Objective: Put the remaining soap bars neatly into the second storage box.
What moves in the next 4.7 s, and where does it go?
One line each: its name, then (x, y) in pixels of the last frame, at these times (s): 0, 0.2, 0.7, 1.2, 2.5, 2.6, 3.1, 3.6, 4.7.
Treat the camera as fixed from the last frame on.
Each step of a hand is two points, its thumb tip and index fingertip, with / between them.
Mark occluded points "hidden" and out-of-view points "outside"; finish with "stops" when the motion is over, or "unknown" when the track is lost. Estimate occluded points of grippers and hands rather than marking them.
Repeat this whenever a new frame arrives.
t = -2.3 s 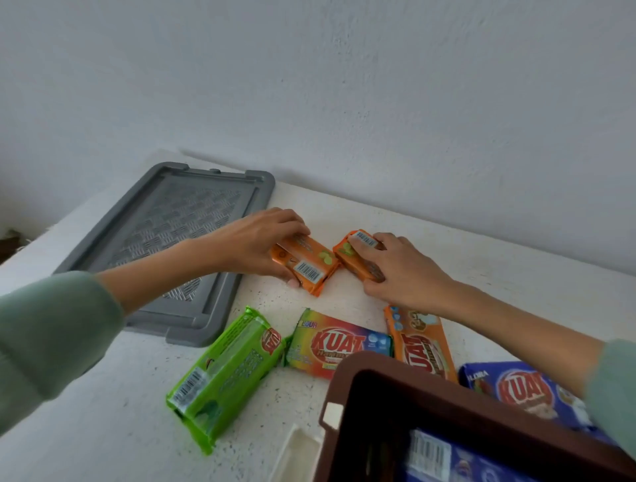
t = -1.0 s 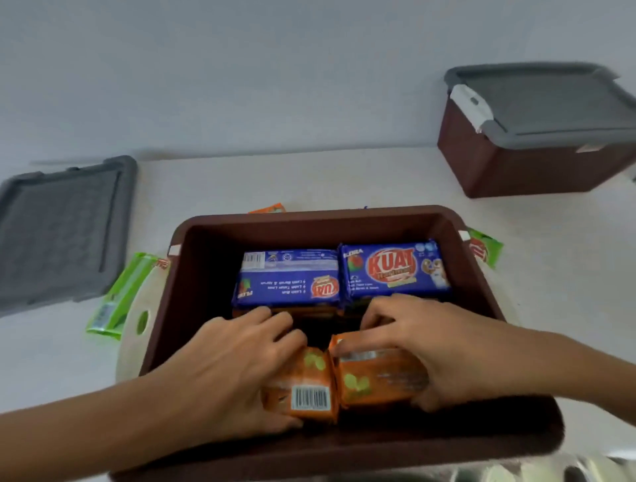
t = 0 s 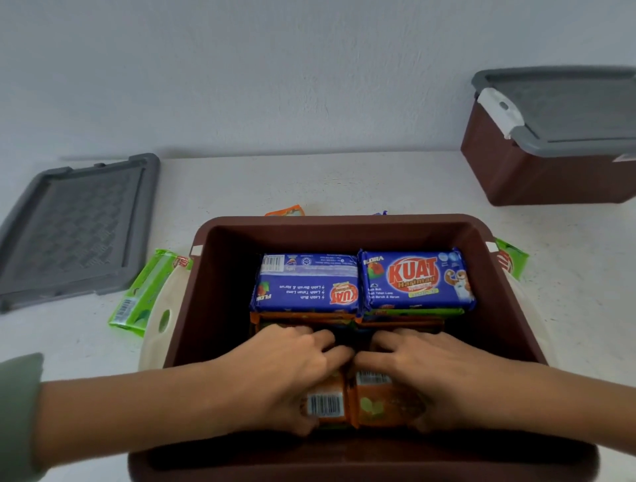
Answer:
orange soap bar: (310, 398) (313, 382) (317, 389) (316, 382) (295, 352) stops
orange soap bar: (388, 400) (384, 382) (383, 399) (374, 380) (405, 351) stops
orange soap bar: (286, 212) (286, 212) (286, 212) (286, 212) (286, 212) (286, 212) (286, 212) (281, 226) (277, 214)
left hand: (337, 407)/(368, 339) (337, 401)/(369, 321) (308, 412)/(360, 329) (311, 383)/(351, 320) (315, 241)/(321, 233) (268, 190)/(279, 185) (212, 234)/(218, 212) (243, 253)/(245, 233) (251, 252)/(260, 222)
right hand: (398, 413)/(331, 354) (389, 404)/(333, 341) (392, 394)/(334, 343) (399, 397)/(377, 374) (359, 271)/(327, 240) (320, 227)/(290, 196) (275, 238)/(256, 194) (274, 262)/(261, 200) (269, 256)/(246, 199)

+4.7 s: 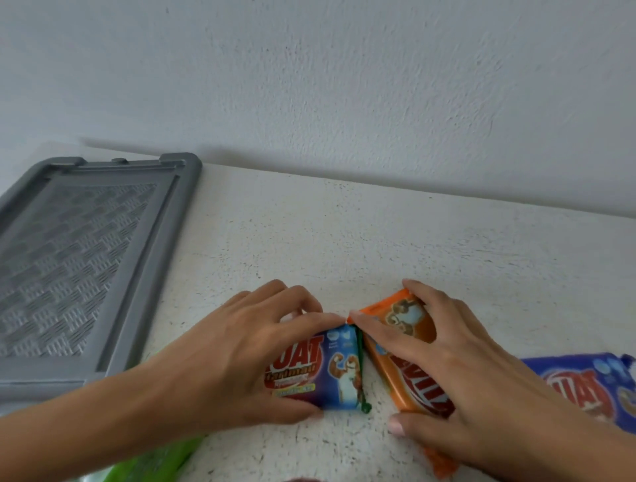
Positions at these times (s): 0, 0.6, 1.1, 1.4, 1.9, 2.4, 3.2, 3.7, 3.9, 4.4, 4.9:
multicolored soap bar: (306, 366) (322, 290) hidden hidden outside hidden hidden hidden hidden hidden hidden
orange soap bar: (412, 370) (444, 321) hidden hidden hidden hidden hidden hidden hidden hidden hidden
blue soap bar: (581, 390) (581, 390) (581, 390) (581, 390) (581, 390) (581, 390) (581, 390) (606, 409) (592, 410) (584, 341) (559, 309)
left hand: (333, 423)/(347, 325) (351, 344)/(356, 254) unknown
right hand: (363, 425)/(338, 299) (398, 365)/(358, 233) unknown

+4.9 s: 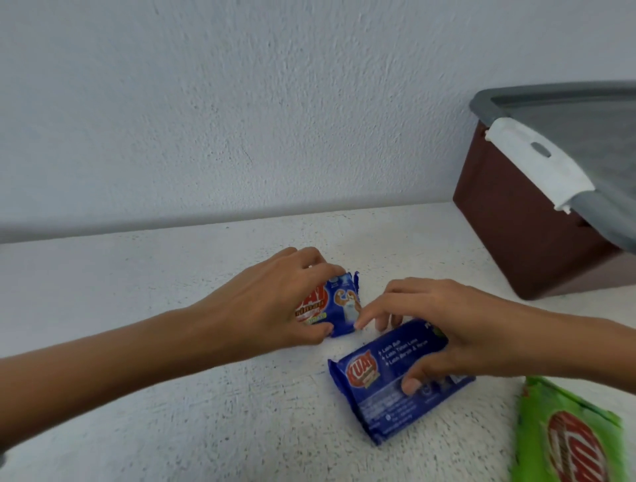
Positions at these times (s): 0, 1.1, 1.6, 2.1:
blue soap bar: (318, 306) (234, 251) hidden hidden
blue soap bar: (402, 378) (395, 301) hidden hidden
left hand: (350, 321)/(363, 255) (280, 283)/(301, 181) unknown
right hand: (389, 392)/(348, 332) (379, 358)/(298, 236) unknown

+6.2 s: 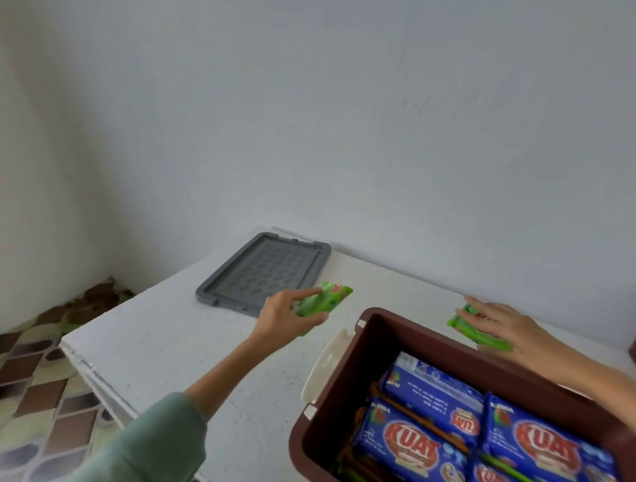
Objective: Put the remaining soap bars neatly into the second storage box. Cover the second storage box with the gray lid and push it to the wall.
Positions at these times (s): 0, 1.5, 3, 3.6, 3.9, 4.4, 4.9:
green soap bar: (322, 299) (426, 457) hidden (424, 454) stops
green soap bar: (480, 330) outside hidden outside stops
gray box lid: (266, 271) (266, 271) (268, 276) (322, 226) (417, 302) (473, 458) (443, 429)
left hand: (328, 314)/(325, 287) outside/(476, 439) (247, 266)/(240, 257) (302, 212)/(289, 197) (382, 243)/(369, 219) (439, 394)/(411, 348) (433, 367)/(416, 317)
right hand: (461, 376)/(456, 334) outside/(471, 451) (283, 286)/(303, 268) (349, 247)/(375, 208) (445, 359)/(491, 278) outside/(573, 449) (563, 375)/(571, 335)

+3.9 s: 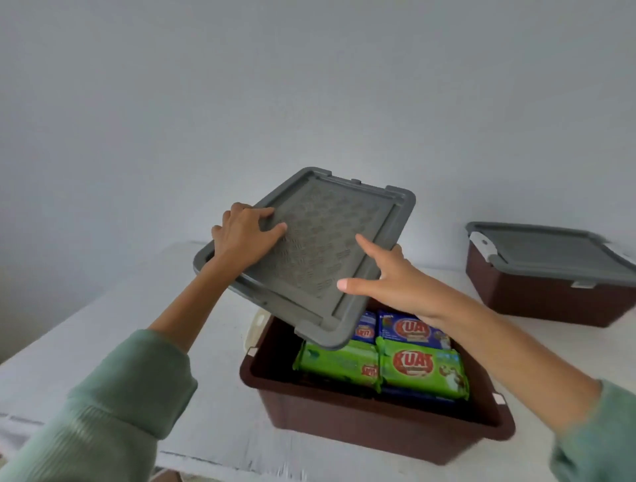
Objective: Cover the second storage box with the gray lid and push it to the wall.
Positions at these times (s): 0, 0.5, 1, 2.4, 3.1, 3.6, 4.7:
gray box lid: (310, 248) (364, 338) (347, 334) (377, 315) (370, 341) (374, 338) (390, 335)
left hand: (284, 220)/(272, 206) (342, 314)/(321, 293) (331, 293)/(318, 268) (316, 269)/(311, 243) (321, 288)/(320, 264) (318, 285)/(322, 263) (342, 287)/(348, 264)
right hand: (333, 279)/(355, 226) (398, 364)/(416, 315) (412, 282)/(416, 258) (492, 311)/(480, 279) (480, 376)/(476, 324) (476, 357)/(471, 324) (436, 316)/(459, 291)

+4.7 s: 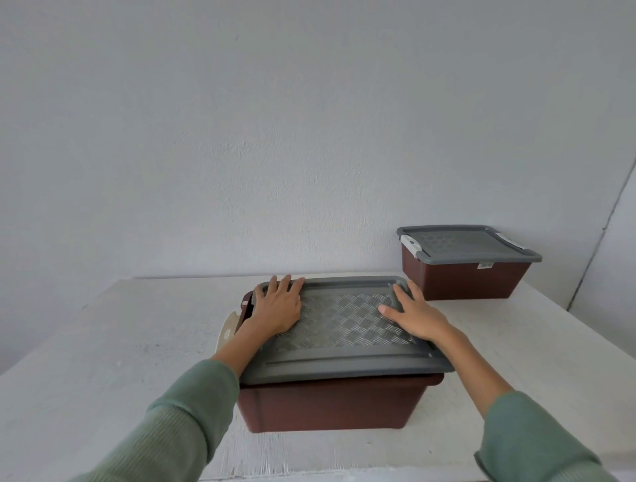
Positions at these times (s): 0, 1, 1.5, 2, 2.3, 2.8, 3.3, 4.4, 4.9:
gray box lid: (343, 325) (328, 332) (335, 332) (332, 332) stops
left hand: (298, 294)/(301, 274) (279, 301)/(269, 280) (278, 299)/(283, 277) (325, 316)/(314, 286) (324, 316)/(315, 287) (331, 317)/(316, 286) (333, 316)/(315, 286) (286, 318)/(257, 290) (251, 303)/(240, 282)
right hand: (378, 304)/(394, 282) (392, 312)/(399, 300) (397, 316)/(409, 304) (402, 313)/(408, 304) (399, 319)/(403, 301) (389, 314)/(401, 292) (373, 314)/(393, 290) (376, 316)/(387, 294) (376, 316)/(385, 294)

